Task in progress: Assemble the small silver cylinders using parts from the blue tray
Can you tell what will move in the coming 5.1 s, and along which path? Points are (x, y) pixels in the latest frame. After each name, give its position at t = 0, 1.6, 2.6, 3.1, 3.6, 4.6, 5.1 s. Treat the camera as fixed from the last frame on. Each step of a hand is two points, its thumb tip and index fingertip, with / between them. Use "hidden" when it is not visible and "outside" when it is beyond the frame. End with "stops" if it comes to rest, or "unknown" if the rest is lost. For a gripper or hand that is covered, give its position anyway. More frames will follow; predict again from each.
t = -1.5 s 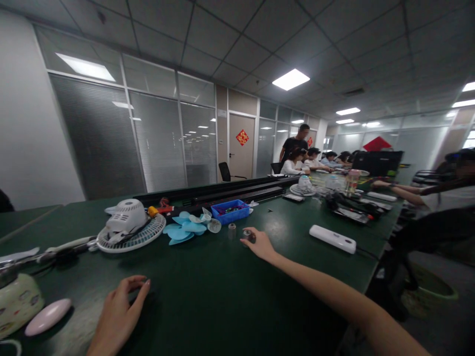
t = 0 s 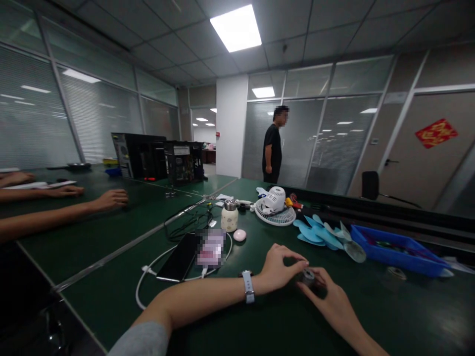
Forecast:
small silver cylinder: (308, 279) (437, 295) stops
small silver cylinder: (393, 279) (393, 279) (393, 279) (393, 279) (393, 279) (380, 278) (326, 286)
tiny dark ring part: hidden (292, 275) (431, 267) (427, 275) (427, 278) hidden hidden
left hand: (308, 264)/(308, 262) (288, 257)/(286, 254) (290, 260)/(285, 253) (289, 260)/(286, 255) (289, 262)/(286, 254) (294, 266)/(290, 254) (323, 280)/(325, 274)

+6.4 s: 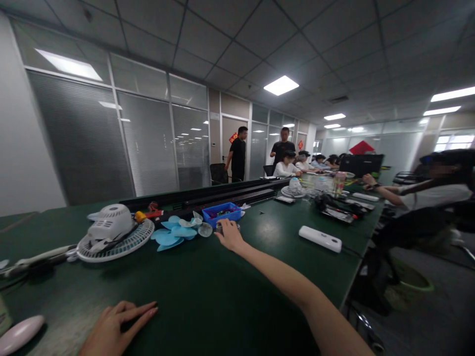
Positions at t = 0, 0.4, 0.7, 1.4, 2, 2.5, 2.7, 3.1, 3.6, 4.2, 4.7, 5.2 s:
small silver cylinder: (235, 233) (235, 233) (235, 233) (235, 233) (236, 231) (236, 230) (236, 229) (236, 236) (150, 304) (147, 309) (148, 309) (223, 246)
left hand: (154, 314)/(157, 307) (155, 313)/(156, 306) (139, 298)/(142, 294) (138, 299)/(137, 299) (139, 297)/(138, 299) (141, 298)/(138, 298) (141, 298)/(139, 297) (141, 298)/(138, 298) (140, 300)/(142, 289) (136, 290)/(127, 277) (144, 297)/(129, 280) (142, 300)/(129, 290)
right hand: (216, 235)/(217, 225) (219, 236)/(220, 227) (183, 275)/(182, 263) (150, 326)/(146, 315) (221, 225)/(220, 225) (223, 227)/(224, 225) (230, 234)/(233, 221) (232, 241)/(231, 228) (143, 329)/(142, 285) (144, 329)/(147, 283) (145, 317)/(145, 289) (218, 251)/(222, 233)

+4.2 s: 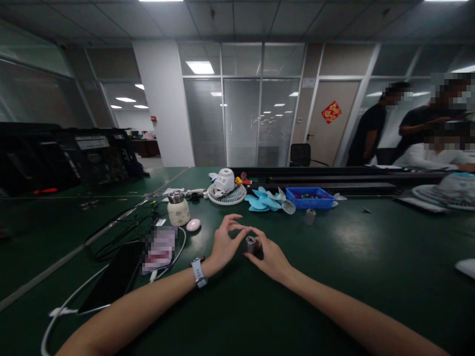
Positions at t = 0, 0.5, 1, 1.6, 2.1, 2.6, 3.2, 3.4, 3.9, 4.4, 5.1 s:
small silver cylinder: (251, 244) (252, 245) (315, 226) (335, 222) stops
small silver cylinder: (310, 217) (310, 217) (310, 217) (310, 217) (310, 217) (310, 217) (310, 217) (310, 217) (310, 217) (313, 216) (267, 246)
tiny dark ring part: hidden hidden hidden hidden (255, 249) (292, 221) (336, 211) (334, 213) hidden hidden hidden
left hand: (247, 229)/(241, 217) (252, 235)/(242, 220) (247, 237)/(238, 227) (249, 239)/(240, 225) (259, 246)/(247, 231) (258, 243)/(246, 231) (260, 246)/(249, 234) (260, 246)/(249, 233) (259, 247)/(248, 233) (260, 246)/(249, 234) (257, 244)/(254, 231)
right hand: (248, 255)/(250, 227) (250, 248)/(250, 230) (309, 229)/(314, 214) (323, 222)/(328, 209) (257, 254)/(255, 250) (295, 224)/(291, 218) (338, 214)/(336, 212) (337, 214)/(334, 212) (330, 213)/(332, 210) (306, 219)/(311, 209) (265, 253)/(262, 236)

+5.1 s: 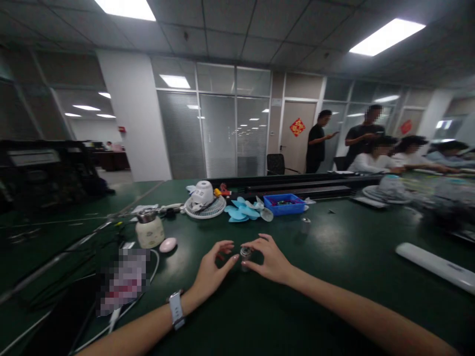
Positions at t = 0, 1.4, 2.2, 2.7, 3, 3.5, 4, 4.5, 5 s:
small silver cylinder: (245, 257) (240, 261) (280, 218) (288, 221) stops
left hand: (235, 257)/(232, 244) (224, 249)/(225, 249) (231, 265)/(229, 258) (225, 256)/(222, 253) (215, 255)/(219, 252) (216, 256)/(218, 265) (217, 257)/(218, 268) stops
right hand: (243, 265)/(240, 247) (238, 272)/(236, 252) (277, 222)/(280, 214) (285, 222)/(288, 215) (248, 258)/(245, 248) (240, 253)/(239, 250) (290, 212)/(290, 212) (289, 213)/(288, 214) (300, 226)/(303, 217)

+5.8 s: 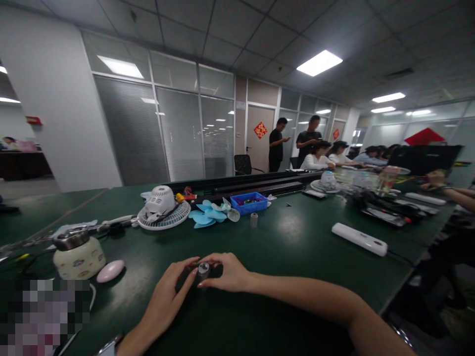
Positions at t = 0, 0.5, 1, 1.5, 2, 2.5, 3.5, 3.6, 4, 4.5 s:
small silver cylinder: (203, 271) (204, 272) (204, 272) (203, 274) (267, 214) (270, 220) stops
tiny dark ring part: (192, 279) (192, 279) (192, 279) (192, 279) (192, 279) (192, 279) (192, 279) (192, 279) (223, 252) (269, 212)
left hand: (195, 273)/(198, 260) (200, 270)/(204, 263) (203, 266)/(204, 263) (191, 281)/(191, 278) (192, 283)/(194, 277) (190, 280)/(192, 272) (182, 270)/(182, 272) stops
right hand: (200, 289)/(196, 265) (199, 292)/(200, 266) (199, 291)/(200, 266) (197, 292)/(198, 267) (263, 218)/(268, 212) (264, 222)/(270, 217) (224, 260)/(220, 249) (219, 270)/(215, 254) (228, 250)/(221, 250) (271, 212)/(266, 211)

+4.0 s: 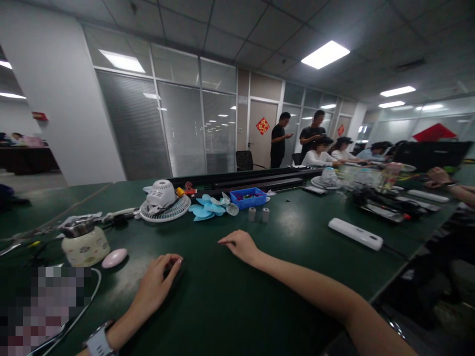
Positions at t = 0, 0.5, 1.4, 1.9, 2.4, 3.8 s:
small silver cylinder: (252, 214) (252, 214) (252, 214) (253, 213) (209, 251) (198, 260)
tiny dark ring part: (220, 243) (266, 207) hidden hidden hidden hidden
left hand: (182, 261)/(181, 262) (182, 261)/(182, 262) (183, 262)/(182, 262) (183, 262)/(183, 262) (183, 262)/(184, 262) (189, 271)/(190, 258)
right hand: (225, 242)/(218, 242) (268, 207)/(263, 206) (260, 207)/(262, 201) (249, 211)/(252, 209) (205, 255)/(210, 243) (198, 270)/(200, 255)

